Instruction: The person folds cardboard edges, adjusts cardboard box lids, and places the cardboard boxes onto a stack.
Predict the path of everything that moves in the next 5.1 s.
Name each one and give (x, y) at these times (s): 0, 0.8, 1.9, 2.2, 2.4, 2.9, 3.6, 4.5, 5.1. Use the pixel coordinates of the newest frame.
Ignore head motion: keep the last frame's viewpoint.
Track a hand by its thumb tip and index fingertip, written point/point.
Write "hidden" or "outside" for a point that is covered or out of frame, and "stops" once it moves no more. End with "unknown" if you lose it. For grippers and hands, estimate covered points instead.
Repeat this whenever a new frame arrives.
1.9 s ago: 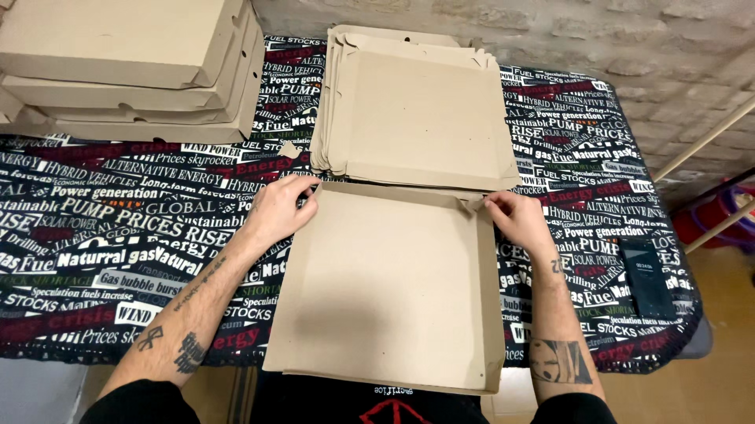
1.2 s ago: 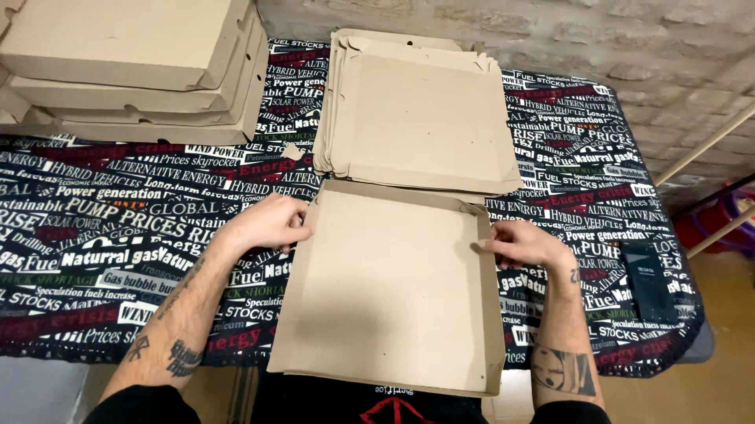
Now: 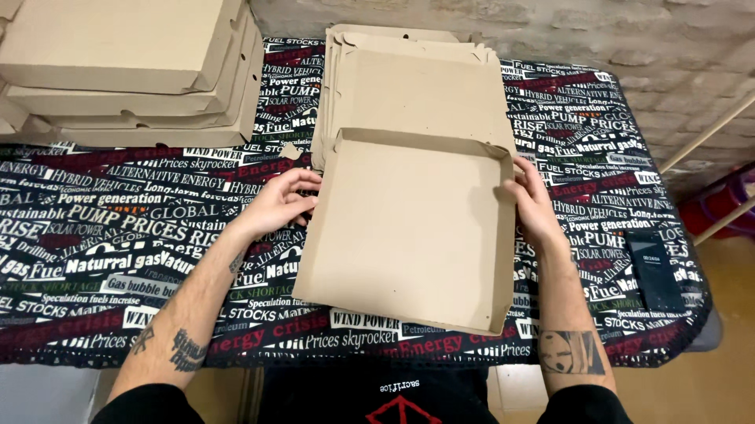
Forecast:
brown cardboard box lid: (409, 230) (407, 238) (405, 239) (405, 237) (407, 226) (361, 205) (217, 81) outside (104, 7)
brown cardboard box base with holes: (419, 92) (419, 92) (419, 92) (419, 92) (419, 92) (419, 92) (419, 92) (419, 92) (409, 106)
left hand: (316, 201)/(321, 179) (318, 205)/(325, 186) (319, 206)/(327, 187) (324, 208)/(322, 184) (315, 196)/(316, 177) (281, 192)/(271, 162) outside/(20, 53) (162, 74)/(132, 35) (344, 173)/(344, 157)
right hand: (506, 183)/(509, 157) (500, 179)/(499, 163) (502, 174)/(497, 161) (518, 171)/(512, 161) (535, 169)/(517, 173) (465, 204)/(467, 173) (342, 76)/(357, 61) (397, 188)/(391, 169) (406, 171)/(399, 165)

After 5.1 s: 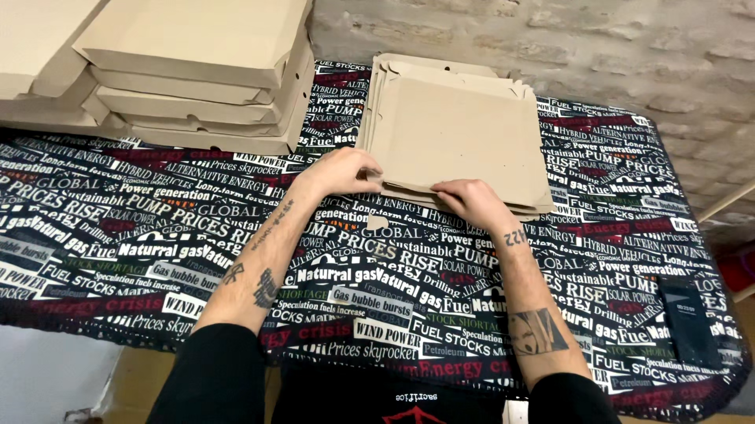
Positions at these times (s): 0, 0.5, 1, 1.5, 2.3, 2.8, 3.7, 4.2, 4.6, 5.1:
left hand: (380, 192)/(381, 176) (380, 167)/(377, 167) (392, 159)/(384, 163) (402, 182)/(405, 175) (401, 188)/(404, 183) (402, 186)/(413, 183) (391, 190)/(393, 186) (381, 185)/(382, 183) (385, 177)/(385, 179) (365, 166)/(385, 147)
right hand: (439, 195)/(432, 189) (423, 199)/(426, 187) (428, 185)/(427, 180) (432, 181)/(436, 187) (428, 185)/(431, 190) (429, 197)/(420, 192) (459, 175)/(462, 156) (433, 189)/(431, 184) (431, 190)/(427, 187) (444, 200)/(438, 205)

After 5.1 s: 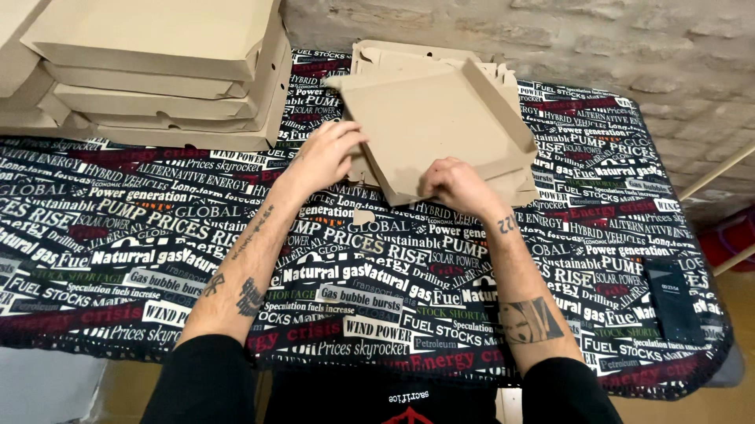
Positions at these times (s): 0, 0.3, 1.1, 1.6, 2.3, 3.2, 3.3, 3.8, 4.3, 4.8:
brown cardboard box lid: (153, 24) (153, 24) (153, 24) (153, 24) (153, 24) (153, 24) (153, 24) (159, 15) (272, 20) (516, 145)
brown cardboard box base with holes: (432, 130) (417, 129) (439, 127) (443, 127) (395, 137) (418, 221) (415, 231) (415, 239) (420, 245) (420, 245)
left hand: (348, 160)/(367, 140) (342, 177)/(344, 170) (360, 185)/(360, 179) (383, 182)/(384, 179) (336, 166)/(331, 152) (334, 237)/(336, 235) (333, 180)/(338, 164) (256, 54)/(259, 56) (310, 88)/(277, 84) (294, 222)/(297, 196)
right hand: (430, 192)/(424, 197) (491, 164)/(485, 160) (433, 189)/(426, 183) (425, 189)/(413, 185) (492, 155)/(479, 141) (517, 252)/(516, 210) (521, 263)/(520, 222) (516, 259)/(517, 240) (550, 253)/(555, 235) (571, 320)/(531, 305)

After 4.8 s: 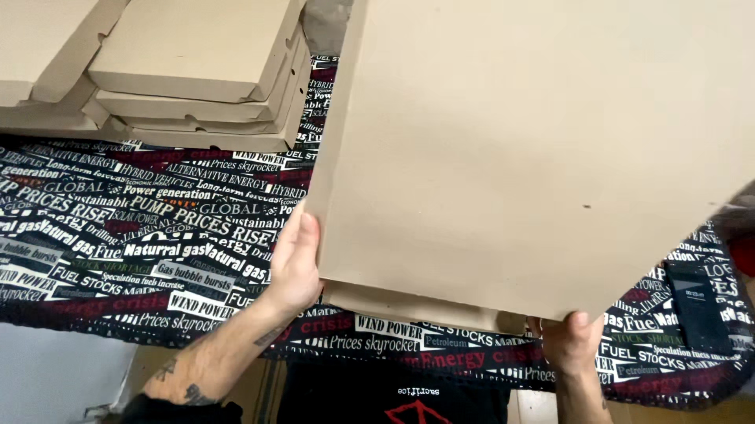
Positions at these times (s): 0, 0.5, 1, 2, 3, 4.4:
brown cardboard box lid: (519, 141) (459, 218) (445, 234) (427, 226) (429, 220) (431, 236)
left hand: (306, 216)/(311, 193) (368, 318)/(349, 277) (351, 294)/(332, 287) (333, 273)/(312, 265) (362, 137)/(358, 149) (361, 143)/(363, 140)
right hand: (580, 320)/(542, 305) (541, 332)/(530, 311) (528, 337)/(527, 323) (506, 319)/(508, 302) (504, 162)/(513, 176) (504, 161)/(511, 149)

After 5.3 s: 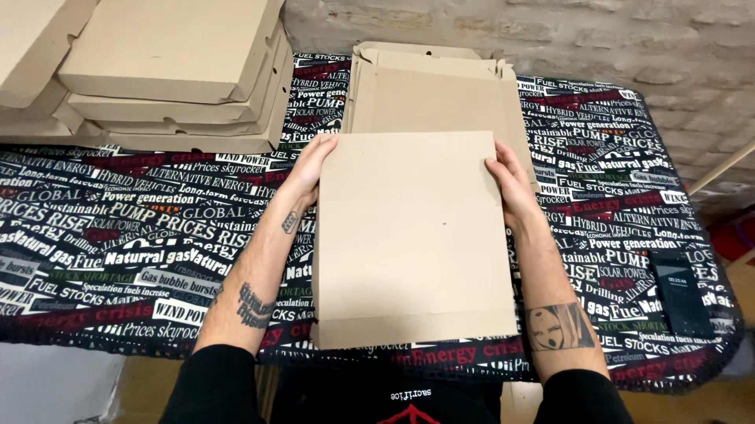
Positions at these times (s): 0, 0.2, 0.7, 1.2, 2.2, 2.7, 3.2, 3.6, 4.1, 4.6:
brown cardboard box lid: (414, 230) (415, 230) (414, 242) (402, 125) (426, 139) (321, 48) (137, 23) (154, 20) (146, 16) (164, 17)
left hand: (335, 138)/(338, 137) (334, 135)/(338, 138) (341, 159)/(343, 154) (288, 112)/(289, 104) (350, 148)/(334, 113) (239, 95)/(194, 63) (163, 63)/(107, 86) (278, 72)/(189, 13) (182, 25)/(169, 14) (19, 75)/(39, 34)
right hand: (488, 159)/(491, 142) (484, 163)/(489, 142) (477, 167)/(478, 146) (563, 137)/(566, 119) (522, 151)/(516, 147) (515, 149)/(502, 134) (470, 177)/(464, 162) (464, 188)/(457, 170) (458, 194)/(454, 175) (455, 195)/(451, 176)

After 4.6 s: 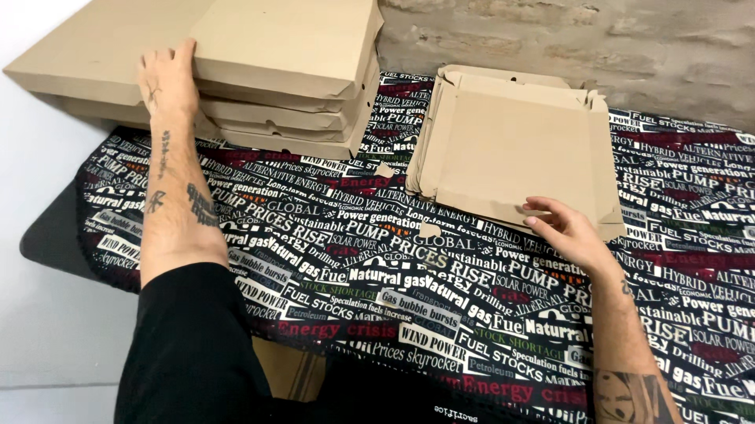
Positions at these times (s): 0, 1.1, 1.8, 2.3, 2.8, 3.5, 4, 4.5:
left hand: (171, 77)/(190, 46) (176, 77)/(183, 43) (189, 91)/(182, 56) (176, 77)/(192, 56) (205, 78)/(201, 55) (198, 79)/(177, 46) (335, 119)/(347, 93) (428, 217)/(438, 196)
right hand: (528, 222)/(525, 202) (526, 221)/(523, 201) (527, 221)/(522, 202) (527, 222)/(522, 203) (526, 222)/(522, 203) (525, 222)/(521, 202) (525, 226)/(525, 210) (548, 212)/(546, 209)

